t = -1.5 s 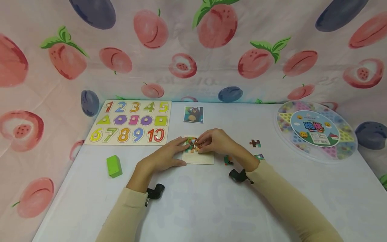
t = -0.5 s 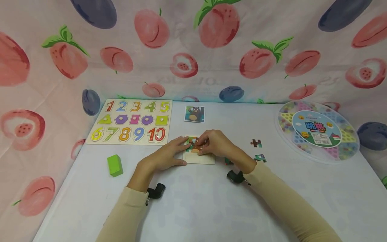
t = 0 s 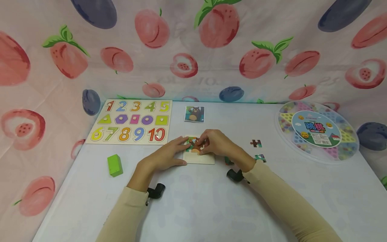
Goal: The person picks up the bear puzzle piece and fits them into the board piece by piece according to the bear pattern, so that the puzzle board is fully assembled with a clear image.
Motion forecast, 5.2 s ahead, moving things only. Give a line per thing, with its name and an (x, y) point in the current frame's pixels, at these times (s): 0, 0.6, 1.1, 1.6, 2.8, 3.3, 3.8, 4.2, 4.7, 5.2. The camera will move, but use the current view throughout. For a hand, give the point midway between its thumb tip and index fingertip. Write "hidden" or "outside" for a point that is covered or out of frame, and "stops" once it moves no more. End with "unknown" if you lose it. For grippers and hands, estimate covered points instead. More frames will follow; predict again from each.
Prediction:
dark brown and teal puzzle piece: (256, 143) (256, 143) (256, 143) (256, 143) (256, 143) (256, 143) (256, 143) (256, 142) (249, 141) (235, 139)
right hand: (199, 150) (199, 149) (199, 149) (202, 148) (257, 141) (257, 143) (257, 143) (256, 142) (251, 141) (238, 139)

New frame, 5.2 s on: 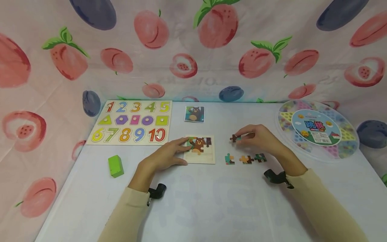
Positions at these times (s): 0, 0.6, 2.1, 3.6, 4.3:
dark brown and teal puzzle piece: (235, 138) (214, 142) (207, 148) stops
right hand: (238, 139) (218, 141) (207, 150) (210, 150) (228, 154)

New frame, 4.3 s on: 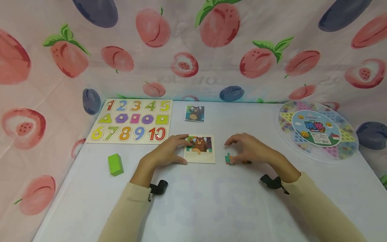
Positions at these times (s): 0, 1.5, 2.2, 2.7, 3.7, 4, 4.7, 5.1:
teal and orange corner puzzle piece: (229, 159) (225, 154) (209, 155) (196, 153) (190, 154) stops
right hand: (229, 153) (225, 154) (209, 155) (197, 154) (191, 155) (191, 156) (192, 156) (202, 152)

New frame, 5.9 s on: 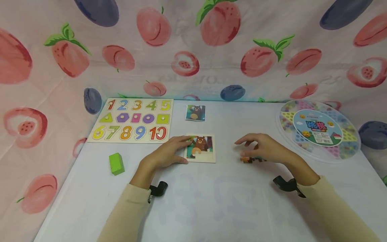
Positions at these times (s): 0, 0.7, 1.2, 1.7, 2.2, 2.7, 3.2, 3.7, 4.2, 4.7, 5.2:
orange and brown bear belly puzzle piece: (247, 159) (247, 158) (246, 159) (246, 157) (237, 144) (225, 146) (204, 152) (198, 153) stops
right hand: (238, 150) (246, 160) (246, 161) (246, 159) (239, 148) (225, 148) (205, 153) (199, 155) stops

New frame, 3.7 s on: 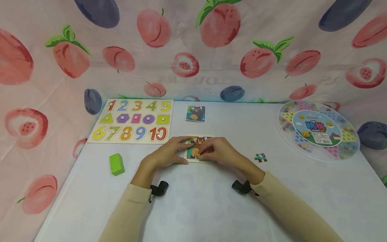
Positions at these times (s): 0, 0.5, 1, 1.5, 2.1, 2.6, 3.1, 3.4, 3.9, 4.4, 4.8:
right hand: (199, 156) (199, 158) (200, 158) (200, 158) (200, 158) (202, 159) (225, 149) (246, 148) (261, 156) stops

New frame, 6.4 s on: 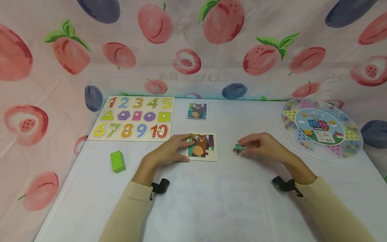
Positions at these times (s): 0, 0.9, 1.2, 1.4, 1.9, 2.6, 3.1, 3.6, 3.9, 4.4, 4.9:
teal and white corner puzzle piece: (239, 148) (218, 150) (215, 151) (216, 151) (212, 152) stops
right hand: (241, 149) (222, 151) (218, 153) (217, 152) (214, 154) stops

